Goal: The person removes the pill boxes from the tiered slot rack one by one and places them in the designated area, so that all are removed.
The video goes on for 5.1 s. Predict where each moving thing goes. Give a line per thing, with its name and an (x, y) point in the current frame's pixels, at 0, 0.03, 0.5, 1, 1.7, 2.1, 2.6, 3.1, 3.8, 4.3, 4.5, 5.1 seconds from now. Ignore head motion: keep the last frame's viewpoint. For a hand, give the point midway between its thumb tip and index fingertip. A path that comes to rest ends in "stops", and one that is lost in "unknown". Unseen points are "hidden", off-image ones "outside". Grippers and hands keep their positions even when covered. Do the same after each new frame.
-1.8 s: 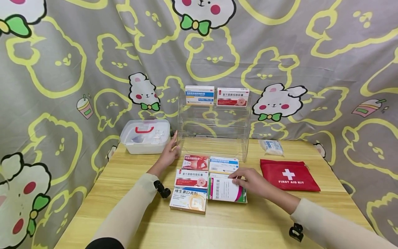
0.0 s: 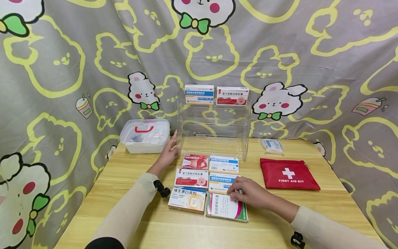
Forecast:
right hand: (229, 198) (229, 198) (227, 198) (226, 198) (226, 198) (225, 194) (223, 171) (219, 142) (213, 125) (213, 118) (214, 110) (208, 88)

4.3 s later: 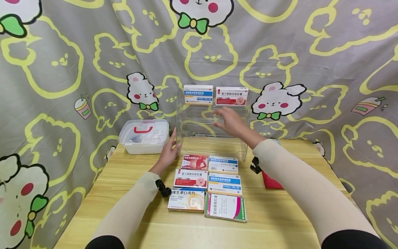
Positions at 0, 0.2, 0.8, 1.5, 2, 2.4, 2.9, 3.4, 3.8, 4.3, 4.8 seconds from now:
blue and white pill box with yellow stripe: (198, 94) (198, 94) (198, 94) (198, 94) (198, 95) (198, 95) (201, 93) (201, 89) (202, 87) (199, 95) (199, 113)
right hand: (212, 118) (213, 110) (207, 88) (207, 86) (207, 87) (208, 87) (211, 85) (212, 82) (214, 79) (211, 87) (211, 106)

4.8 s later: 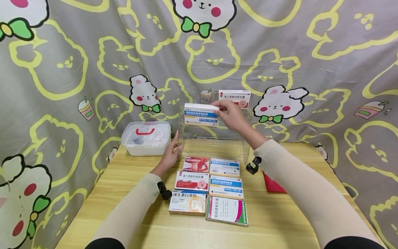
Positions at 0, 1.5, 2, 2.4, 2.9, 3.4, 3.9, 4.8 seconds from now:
blue and white pill box with yellow stripe: (201, 115) (194, 194) (187, 216) (187, 226) (184, 230) (182, 232) (183, 233) (184, 227)
right hand: (213, 108) (207, 186) (200, 204) (199, 215) (198, 222) (194, 223) (191, 223) (195, 215)

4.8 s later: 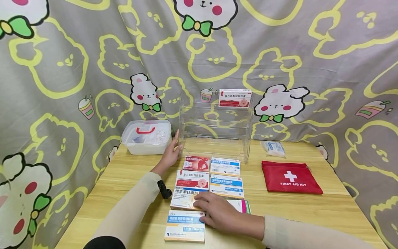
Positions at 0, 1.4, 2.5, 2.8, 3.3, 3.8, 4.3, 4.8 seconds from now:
right hand: (196, 214) (209, 203) (230, 124) (238, 104) (248, 91) (250, 89) stops

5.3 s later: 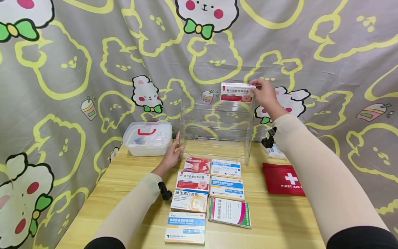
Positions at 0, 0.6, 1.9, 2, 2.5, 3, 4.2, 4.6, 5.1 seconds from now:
red and white pill box: (238, 93) (239, 88) (232, 131) (230, 135) (230, 161) (230, 190) (231, 235) stops
right hand: (252, 84) (254, 79) (248, 126) (247, 131) (246, 156) (244, 184) (245, 227) (242, 232) (236, 225)

